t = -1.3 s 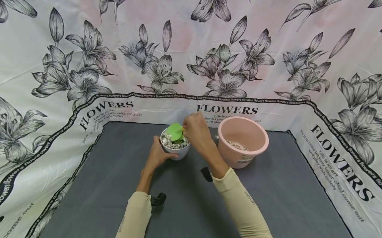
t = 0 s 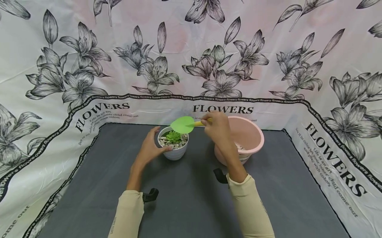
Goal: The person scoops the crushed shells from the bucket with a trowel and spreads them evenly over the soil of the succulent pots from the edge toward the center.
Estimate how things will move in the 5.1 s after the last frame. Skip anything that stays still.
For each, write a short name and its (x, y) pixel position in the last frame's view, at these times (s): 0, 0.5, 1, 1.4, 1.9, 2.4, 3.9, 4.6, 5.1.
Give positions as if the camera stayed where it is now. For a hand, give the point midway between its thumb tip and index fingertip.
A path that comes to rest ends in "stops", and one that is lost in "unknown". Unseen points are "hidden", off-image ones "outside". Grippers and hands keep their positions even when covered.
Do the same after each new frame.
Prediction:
green trowel with yellow handle: (192, 124) (205, 124) (221, 124) (235, 123) (247, 130) (245, 140) (245, 138) (250, 133) (246, 130)
left hand: (169, 136) (180, 134) (194, 134) (205, 133) (219, 135) (227, 137) (227, 137) (225, 137) (216, 134)
right hand: (205, 121) (219, 121) (236, 121) (251, 121) (258, 129) (254, 139) (264, 132) (271, 127) (267, 124)

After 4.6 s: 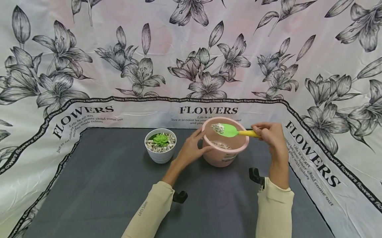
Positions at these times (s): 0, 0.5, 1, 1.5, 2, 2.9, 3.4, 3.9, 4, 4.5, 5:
green trowel with yellow handle: (236, 132) (231, 129) (224, 130) (217, 129) (208, 129) (188, 132) (179, 134) (168, 133) stops
left hand: (212, 138) (203, 135) (193, 135) (186, 134) (175, 133) (161, 136) (157, 140) (159, 144) (159, 144) (159, 148) (161, 148)
right hand: (255, 126) (251, 123) (245, 123) (235, 122) (226, 122) (205, 124) (193, 125) (178, 126) (176, 128) (176, 131) (178, 130)

